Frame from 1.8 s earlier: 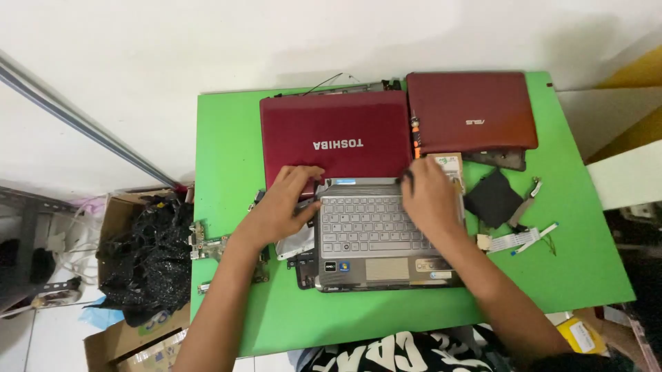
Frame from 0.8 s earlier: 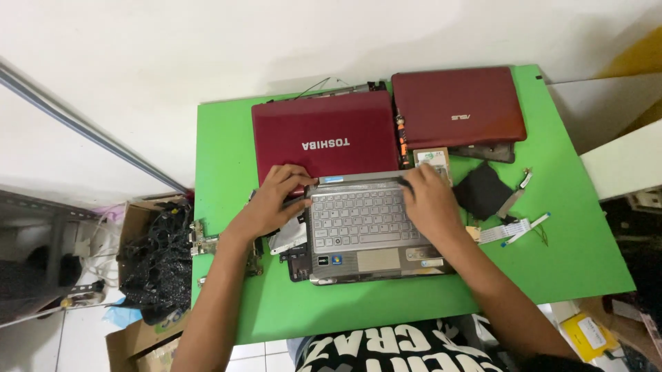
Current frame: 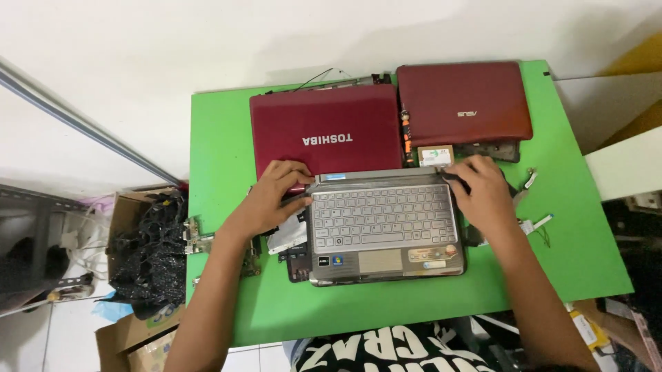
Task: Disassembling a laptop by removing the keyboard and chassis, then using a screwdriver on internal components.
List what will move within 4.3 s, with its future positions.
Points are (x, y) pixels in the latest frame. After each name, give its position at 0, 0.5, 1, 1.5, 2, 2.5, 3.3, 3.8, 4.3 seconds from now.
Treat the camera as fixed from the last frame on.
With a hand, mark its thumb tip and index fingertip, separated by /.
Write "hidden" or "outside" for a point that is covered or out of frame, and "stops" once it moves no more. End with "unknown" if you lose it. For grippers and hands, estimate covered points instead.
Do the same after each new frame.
small black hand tool: (451, 178) (310, 189) (439, 186) (312, 199) (429, 198) (330, 195) (421, 192) (347, 221) (388, 243)
left hand: (311, 201)/(310, 185) (309, 203)/(308, 185) (312, 201)/(311, 184) (309, 200)/(310, 185) (309, 200)/(308, 184) (310, 201)/(311, 183) (309, 201)/(308, 184) (309, 202)/(308, 183) (304, 187)/(308, 176)
right hand: (453, 182)/(449, 174) (313, 196)/(310, 195) (440, 190)/(436, 181) (316, 199)/(313, 198) (433, 199)/(429, 195) (333, 195)/(329, 193) (425, 195)/(421, 189) (349, 223)/(340, 221) (378, 287)/(370, 250)

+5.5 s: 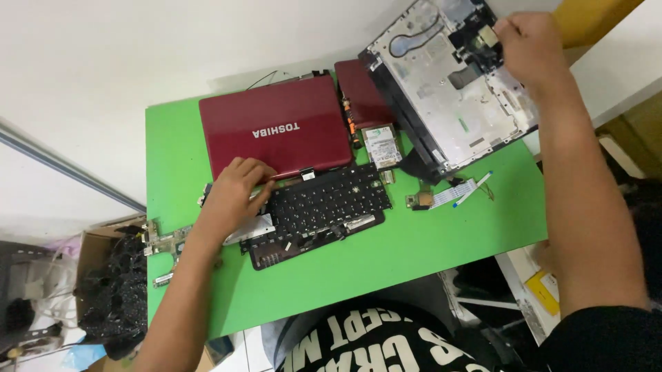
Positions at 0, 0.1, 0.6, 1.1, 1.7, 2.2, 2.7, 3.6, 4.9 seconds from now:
silver laptop palmrest with keyboard: (455, 85) (457, 85) (436, 114) (426, 116) stops
black cloth: (416, 165) (416, 165) (428, 132) (441, 98) (397, 136) stops
black and silver hard drive caddy: (253, 226) (253, 226) (250, 223) (256, 211) (258, 173) (219, 160) (267, 179) (286, 197) (290, 205)
orange and black screwdriver: (350, 119) (350, 119) (350, 119) (350, 119) (349, 117) (350, 115) (386, 98) (411, 104) (378, 134)
left hand: (273, 184)/(271, 176) (277, 193)/(276, 183) (271, 238)/(266, 195) (271, 225)/(269, 181) (236, 155)/(267, 135) (179, 143)/(217, 120) (262, 166)/(270, 155) (295, 197)/(292, 172) (232, 163)/(226, 153)
right hand: (498, 21)/(516, 48) (497, 38)/(511, 60) (471, 86)/(469, 87) (447, 107)/(449, 90) (347, 131)/(358, 120) (355, 130)/(363, 128) (405, 90)/(403, 104) (425, 79)/(417, 88) (389, 115)/(389, 121)

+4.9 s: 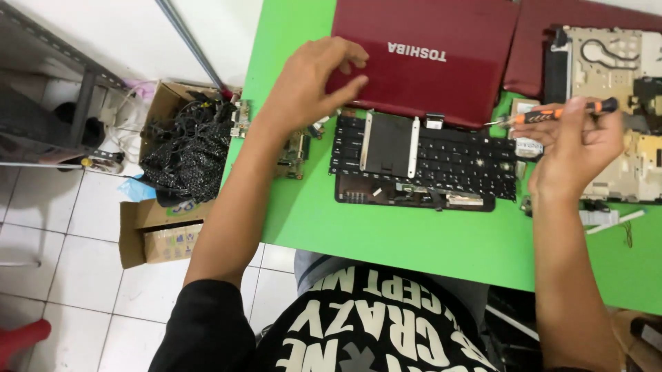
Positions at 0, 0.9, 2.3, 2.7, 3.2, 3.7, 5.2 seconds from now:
orange and black screwdriver: (553, 115) (543, 128) (507, 117) (513, 118) (518, 117) (515, 120) (514, 112)
left hand: (364, 79)/(363, 65) (365, 186)/(387, 118) (449, 127)/(452, 119) (457, 125)/(460, 120) (456, 124)/(464, 117) (455, 125)/(465, 109) (462, 137)/(463, 127)
right hand: (579, 96)/(571, 103) (575, 92)/(558, 105) (510, 117)/(508, 104) (516, 122)/(503, 113) (515, 124)/(502, 110) (510, 133)/(502, 118) (518, 120)/(506, 105)

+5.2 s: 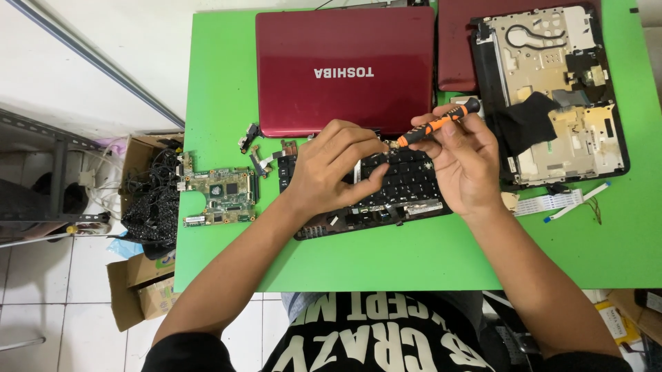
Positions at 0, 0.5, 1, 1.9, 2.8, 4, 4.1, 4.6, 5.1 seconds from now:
orange and black screwdriver: (432, 126) (427, 128) (427, 139) (425, 139) (426, 141) (430, 136) (432, 136) (432, 136) (431, 131)
left hand: (389, 160)/(384, 151) (385, 150)/(380, 130) (385, 149)/(380, 132) (379, 145)/(375, 131) (387, 159)/(375, 141) (380, 149)/(379, 140) (382, 149)/(377, 135) (382, 151)/(378, 137) (382, 151)/(381, 148)
right hand: (449, 127)/(436, 113) (446, 132)/(434, 115) (446, 139)/(445, 143) (437, 143)/(423, 120) (439, 149)/(437, 130) (443, 145)/(447, 128) (444, 145)/(449, 127) (444, 144)/(450, 127) (449, 132)/(429, 124)

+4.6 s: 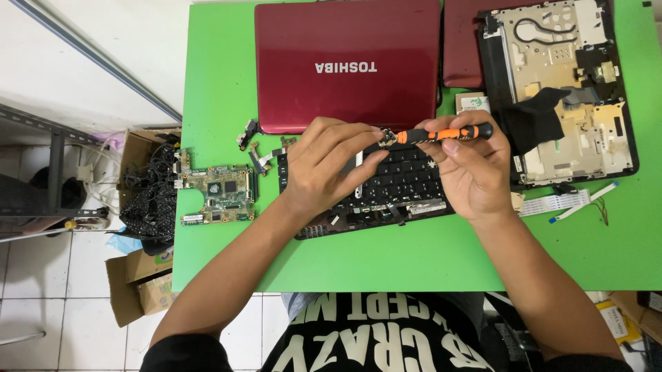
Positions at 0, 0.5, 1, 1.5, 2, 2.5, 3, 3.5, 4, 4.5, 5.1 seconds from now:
left hand: (386, 150)/(381, 136) (386, 151)/(385, 147) (387, 154)/(383, 149) (390, 158)/(386, 148) (386, 156)/(382, 139) (387, 154)/(382, 138) (387, 154)/(385, 151) (387, 156)/(386, 151) (389, 159)/(388, 151) (393, 164)/(384, 152) (392, 162)/(391, 152)
right hand: (450, 143)/(455, 125) (455, 131)/(433, 122) (450, 132)/(434, 124) (452, 134)/(437, 124) (456, 138)/(439, 121) (454, 145)/(441, 132) stops

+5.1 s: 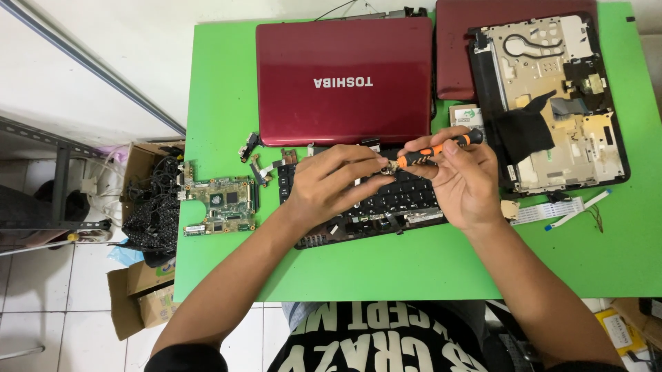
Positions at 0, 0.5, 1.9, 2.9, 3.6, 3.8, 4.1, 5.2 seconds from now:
orange and black screwdriver: (432, 151) (432, 152) (433, 150) (427, 155) (435, 158) (437, 161) (436, 161) (418, 160)
left hand: (388, 172)/(387, 162) (389, 172)/(386, 162) (348, 132)/(358, 144) (390, 169)/(391, 163) (388, 179)/(386, 160) (392, 189)/(385, 165) (387, 181)/(383, 165) (371, 160)/(370, 155)
right hand: (449, 145)/(434, 143) (450, 144)/(434, 143) (454, 145)/(439, 143) (440, 148)/(427, 146) (460, 151)/(445, 146) (459, 157)/(447, 149) (457, 159)/(445, 152) (421, 162)/(415, 161)

